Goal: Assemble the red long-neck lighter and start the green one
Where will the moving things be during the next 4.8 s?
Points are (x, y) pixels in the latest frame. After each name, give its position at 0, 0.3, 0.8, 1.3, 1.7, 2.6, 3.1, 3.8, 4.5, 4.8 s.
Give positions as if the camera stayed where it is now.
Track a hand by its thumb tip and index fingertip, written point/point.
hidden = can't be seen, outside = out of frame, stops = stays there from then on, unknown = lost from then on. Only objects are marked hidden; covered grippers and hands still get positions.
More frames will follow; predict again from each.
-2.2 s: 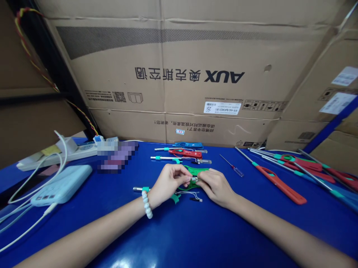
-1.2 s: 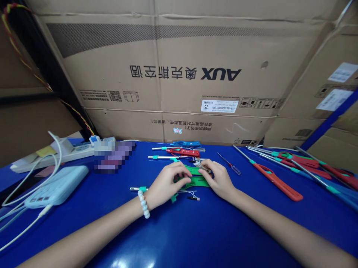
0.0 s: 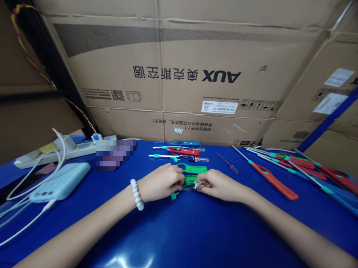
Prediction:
clear lighter fuel tank with valve: (202, 185) (202, 182) (202, 185) (202, 184) (203, 178) (203, 171) (196, 193) (198, 196) (198, 181) (198, 182)
metal lighter neck with teal collar and wires: (162, 187) (167, 187) (167, 188) (157, 186) (149, 184) (149, 184) (149, 184) (147, 184) stops
left hand: (180, 186)/(180, 190) (161, 190)/(165, 187) (161, 189)/(164, 190) (176, 184)/(177, 187) (195, 195)/(197, 194) (193, 180)/(192, 185) (191, 178)/(191, 182) (191, 190)/(192, 195) (190, 182)/(189, 189) (190, 183)/(189, 189)
right hand: (199, 187)/(202, 192) (198, 185)/(205, 191) (198, 187)/(203, 193) (199, 185)/(203, 189) (203, 181)/(208, 185) (202, 175)/(203, 174) (196, 200)/(197, 199) (196, 204)/(200, 203) (197, 184)/(202, 187) (197, 184)/(201, 187)

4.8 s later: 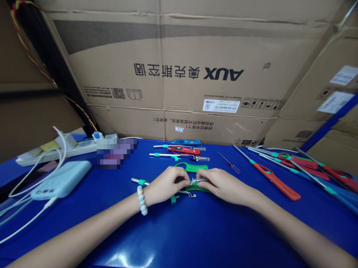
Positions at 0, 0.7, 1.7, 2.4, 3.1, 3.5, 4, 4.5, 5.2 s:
metal lighter neck with teal collar and wires: (145, 183) (145, 183) (145, 183) (165, 190) (164, 191) (165, 185) (165, 178) stops
left hand: (190, 182)/(190, 188) (187, 182)/(188, 188) (184, 182)/(187, 190) (177, 178)/(179, 178) (163, 189)/(169, 194) (165, 185)/(166, 188) (166, 175)/(168, 180) (168, 176)/(170, 180) (168, 176)/(170, 182)

